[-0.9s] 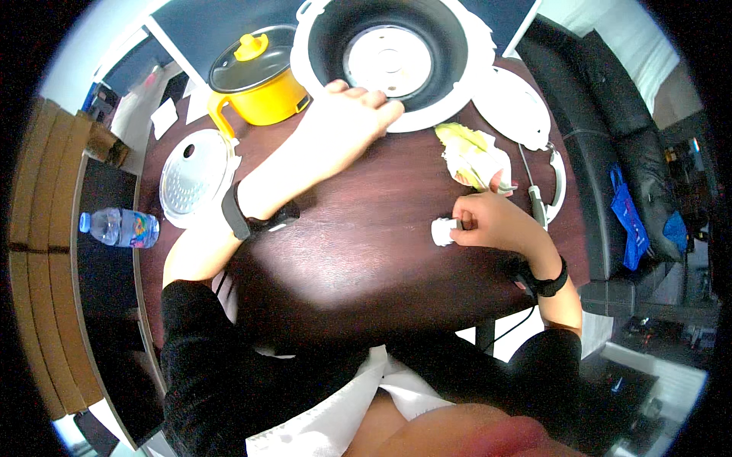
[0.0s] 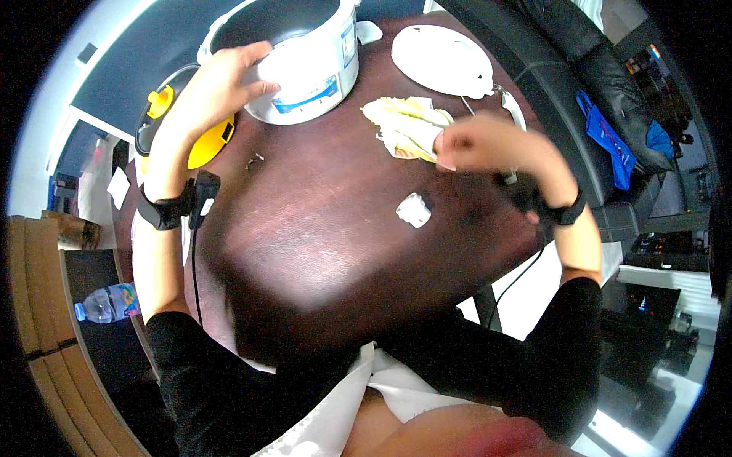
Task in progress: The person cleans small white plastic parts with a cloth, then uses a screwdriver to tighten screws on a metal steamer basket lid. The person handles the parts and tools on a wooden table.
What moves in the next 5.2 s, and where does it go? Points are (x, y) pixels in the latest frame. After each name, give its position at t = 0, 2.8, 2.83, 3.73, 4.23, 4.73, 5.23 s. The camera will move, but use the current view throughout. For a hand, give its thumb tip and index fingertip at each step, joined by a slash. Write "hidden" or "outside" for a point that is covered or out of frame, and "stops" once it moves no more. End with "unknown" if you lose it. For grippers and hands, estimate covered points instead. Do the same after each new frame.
white rice cooker body: (292, 57) (278, 72) stops
white plastic cooker lid: (443, 61) (359, 171) (363, 172) (381, 196) (392, 129) (447, 61) (422, 72)
white sealing ring: hidden (244, 211) (241, 211) (253, 228) stops
round dimpled metal lid: (158, 239) (158, 239) (158, 239) (158, 239) (159, 236) (176, 243) (197, 261)
left hand: (271, 79)/(272, 57) (247, 210)/(242, 200) (246, 213)/(242, 203) (245, 233)/(240, 219) (185, 246)/(178, 238) (198, 264)/(190, 257) (224, 289)/(220, 282)
right hand: (439, 164)/(456, 158) (339, 159)/(323, 149) (347, 155)/(330, 144) (422, 115)/(411, 94) (420, 63)/(410, 56) (447, 24)/(440, 21) (412, 45)/(404, 39)

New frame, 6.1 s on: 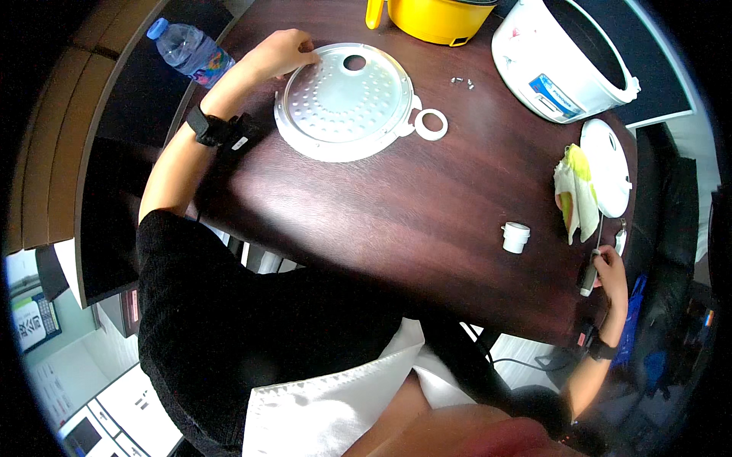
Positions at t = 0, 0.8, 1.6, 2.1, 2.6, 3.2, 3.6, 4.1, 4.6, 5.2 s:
small white plastic steam valve: (516, 238) (514, 230) (543, 157) (550, 156) (550, 156) (542, 146) (435, 123) (435, 124) (451, 73) (516, 41)
white sealing ring: (430, 125) (430, 125) (430, 125) (430, 125) (430, 125) (430, 125) (427, 131) (428, 131) (481, 72) hidden
round dimpled metal lid: (345, 102) (347, 102) (310, 97) (286, 27) (313, 41) (317, 86) (326, 97) (339, 110) stops
gray and white screwdriver: (596, 254) (519, 226) (548, 152) (492, 157) (524, 203) (512, 204) stops
left hand: (318, 61)/(308, 54) (322, 52)/(317, 45) (289, 42)/(290, 35) (221, 12)/(221, 4) (239, 21)/(246, 17) (267, 38)/(277, 40) (279, 52)/(291, 58) (292, 69)/(292, 75) (358, 82)/(357, 37) (497, 68)/(503, 29)
right hand: (595, 259)/(594, 256) (506, 239)/(521, 218) (542, 160)/(554, 146) (476, 161)/(489, 141) (507, 205)/(523, 197) (532, 150)/(544, 138) (431, 133)/(441, 101) (435, 135)/(441, 104) (452, 80)/(458, 60) (516, 50)/(526, 35)

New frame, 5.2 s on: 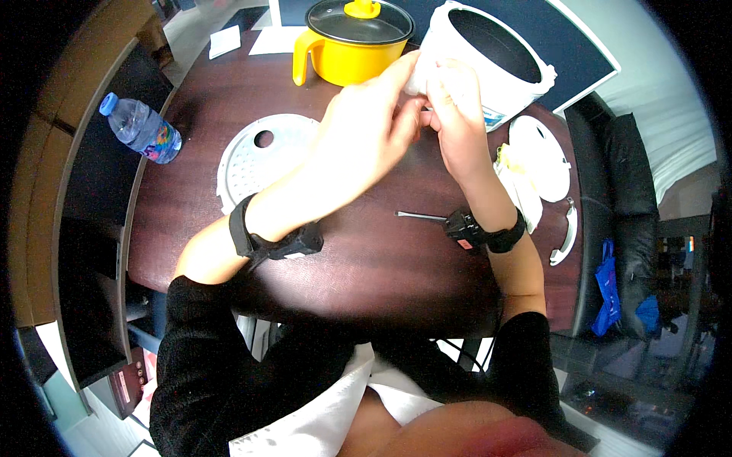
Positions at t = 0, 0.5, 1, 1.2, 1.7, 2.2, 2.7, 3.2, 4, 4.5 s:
small white plastic steam valve: (428, 77) (446, 89) (451, 104) (448, 103) (443, 108) (440, 112) (450, 122) (446, 101) (428, 110) (447, 147)
white sealing ring: hidden hidden hidden (424, 103) (419, 106) (417, 110) (446, 125) (424, 98) (414, 110) (445, 153)
left hand: (415, 105)/(416, 67) (432, 135)/(442, 73) (434, 130)/(451, 74) (434, 132)/(447, 74) (426, 134)/(446, 80) (432, 142)/(423, 88) (428, 129)/(429, 97) (421, 116)/(436, 67) (368, 121)/(372, 75) (243, 144)/(229, 138)
right hand: (431, 83)/(439, 65) (459, 90)/(449, 68) (476, 94)/(445, 76) (471, 91)/(437, 78) (460, 89)/(424, 87) (459, 98)/(425, 101) (473, 92)/(422, 107) (470, 92)/(427, 87) (427, 112)/(427, 96) (454, 160)/(466, 133)

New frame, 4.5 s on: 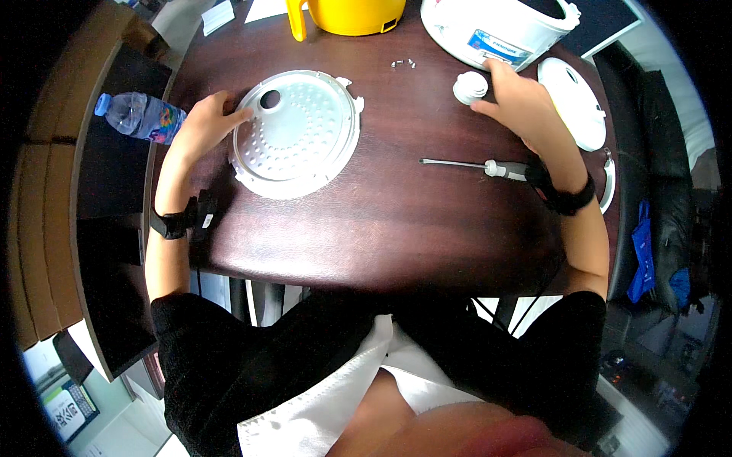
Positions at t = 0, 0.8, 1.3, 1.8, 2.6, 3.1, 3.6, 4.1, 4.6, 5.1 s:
round dimpled metal lid: (296, 134) (289, 132) (309, 100) (336, 76) (337, 79) (335, 80) (332, 82) (332, 86) (335, 64) (335, 62)
gray and white screwdriver: (491, 168) (485, 144) (481, 130) (464, 123) (462, 124) (454, 130) (451, 133) (447, 142) (449, 120) (455, 111)
left hand: (249, 110)/(234, 107) (245, 88)/(236, 85) (306, 47)/outside (360, 38)/(347, 3) (358, 43)/(344, 8) (350, 41)/(340, 13) (348, 47)/(335, 16) (353, 52)/(333, 35) (357, 42)/(349, 18) (359, 30)/(365, 11)
right hand: (479, 103)/(489, 73) (500, 160)/(500, 153) (495, 139)/(472, 148) (471, 134)/(451, 147) (465, 138)/(448, 153) (457, 144)/(441, 158) (450, 147)/(438, 161) (449, 147)/(433, 168) (451, 124)/(444, 151) (461, 98)/(451, 142)

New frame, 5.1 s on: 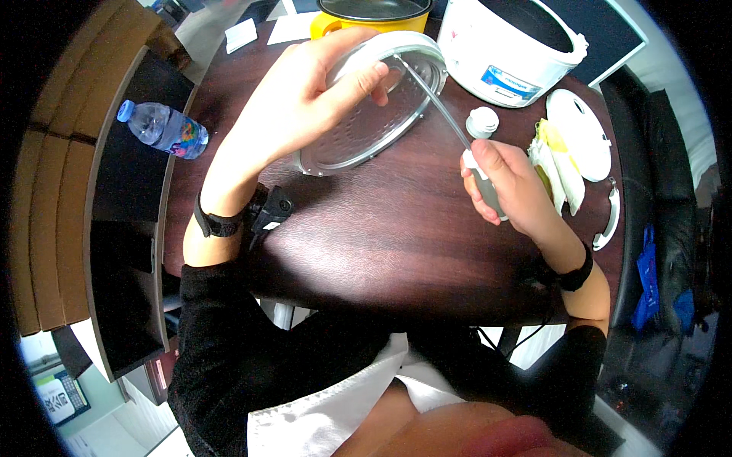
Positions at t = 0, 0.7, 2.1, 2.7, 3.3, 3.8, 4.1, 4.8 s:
round dimpled metal lid: (368, 104) (363, 102) (358, 105) (355, 104) (355, 104) (355, 107) (356, 105) (350, 95)
gray and white screwdriver: (472, 155) (513, 106) (535, 93) (463, 137) (487, 110) (462, 144) (468, 137) (497, 82)
left hand: (387, 69)/(392, 47) (384, 68)/(385, 44) (387, 69)/(387, 46) (378, 65)/(377, 48) (377, 62)/(378, 41) (381, 65)/(377, 48) (381, 60)/(378, 44) (374, 65)/(361, 30)
right hand: (476, 136)/(465, 177) (495, 116)/(525, 122) (501, 96)/(551, 106) (454, 118)/(470, 176) (473, 101)/(507, 137) (450, 113)/(464, 174) (456, 102)/(454, 153) (463, 84)/(498, 76)

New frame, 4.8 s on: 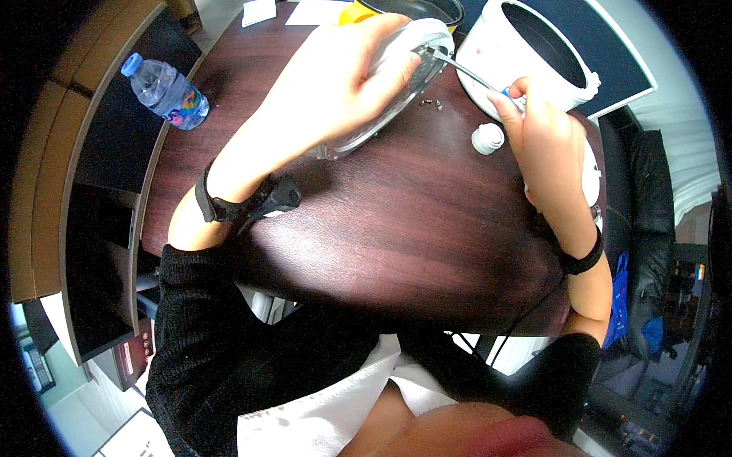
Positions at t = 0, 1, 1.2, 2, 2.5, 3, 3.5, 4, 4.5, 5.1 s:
round dimpled metal lid: (384, 89) (398, 68) (401, 62) (398, 67) (389, 79) (400, 68) (388, 83) (401, 66) (395, 81) (396, 69)
gray and white screwdriver: (517, 104) (481, 152) (478, 149) (486, 144) (506, 89) (489, 145) (497, 100) (492, 138) (510, 95) (490, 133)
left hand: (418, 65)/(407, 28) (410, 37)/(410, 5) (412, 32)/(413, 1) (412, 35)/(414, 5) (416, 55)/(404, 23) (418, 40)/(410, 11) (415, 52)/(411, 25) (414, 33)/(419, 5) (421, 52)/(419, 30) (414, 36)/(416, 14)
right hand: (486, 99)/(519, 98) (472, 94)/(449, 162) (470, 93)/(446, 162) (473, 95)/(457, 155) (485, 92)/(516, 99) (476, 93)/(468, 157) (486, 99)/(501, 126) (482, 92)/(473, 155) (500, 93)/(521, 113) (479, 89)/(477, 145)

